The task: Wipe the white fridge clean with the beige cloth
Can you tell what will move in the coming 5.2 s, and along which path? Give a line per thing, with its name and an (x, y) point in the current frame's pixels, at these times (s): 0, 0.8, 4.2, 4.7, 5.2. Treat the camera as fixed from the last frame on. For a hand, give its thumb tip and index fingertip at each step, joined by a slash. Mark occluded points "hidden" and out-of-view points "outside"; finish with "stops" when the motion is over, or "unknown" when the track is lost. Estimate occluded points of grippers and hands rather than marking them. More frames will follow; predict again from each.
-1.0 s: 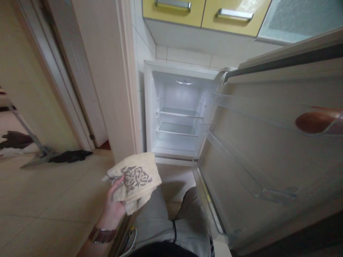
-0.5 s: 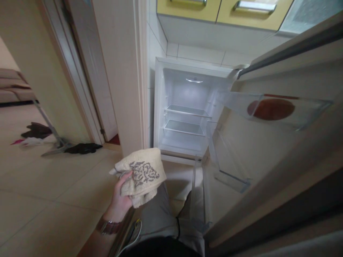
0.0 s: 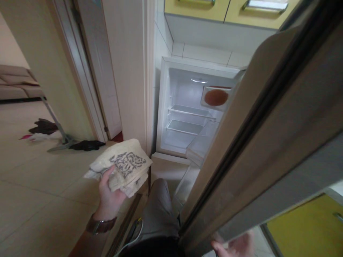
beige patterned cloth: (122, 166) (101, 166) hidden (221, 120) (258, 55)
white fridge door: (249, 153) (184, 109) stops
left hand: (116, 166)/(119, 161) (93, 171)/(96, 161) (185, 39)/(173, 47) (182, 42)/(174, 48) (183, 39)/(175, 45)
right hand: (213, 238)/(231, 210) (207, 219)/(204, 210) unknown

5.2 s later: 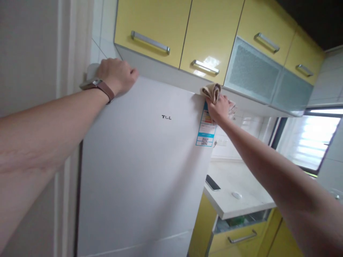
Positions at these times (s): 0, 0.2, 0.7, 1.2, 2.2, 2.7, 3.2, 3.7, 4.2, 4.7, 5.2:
beige patterned cloth: (215, 97) (215, 97) (217, 94) (216, 92) (214, 96) (215, 97) (199, 172) (204, 130) (206, 93) stops
left hand: (138, 69)/(127, 74) (137, 68)/(123, 72) (135, 64)/(125, 67) (135, 67)/(123, 68) (136, 70)/(122, 68) unknown
right hand: (207, 99)/(210, 95) (209, 96)/(210, 97) (213, 95)/(214, 95) (214, 93)/(213, 98) (207, 100)/(210, 96) (208, 102)/(211, 96) (196, 184)/(191, 172) (201, 141)/(196, 128) (198, 92)/(201, 92) stops

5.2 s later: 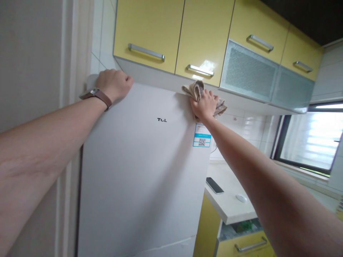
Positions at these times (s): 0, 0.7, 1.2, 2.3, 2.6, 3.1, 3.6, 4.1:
beige patterned cloth: (201, 96) (201, 95) (201, 96) (163, 165) (168, 217) (174, 111) (171, 140) (186, 205)
right hand: (193, 96)/(196, 93) (193, 98)/(198, 94) (194, 98)/(198, 94) (162, 171)/(154, 167) (168, 222)/(165, 224) (169, 125)/(165, 110) (166, 152)/(162, 138) (188, 204)/(180, 211)

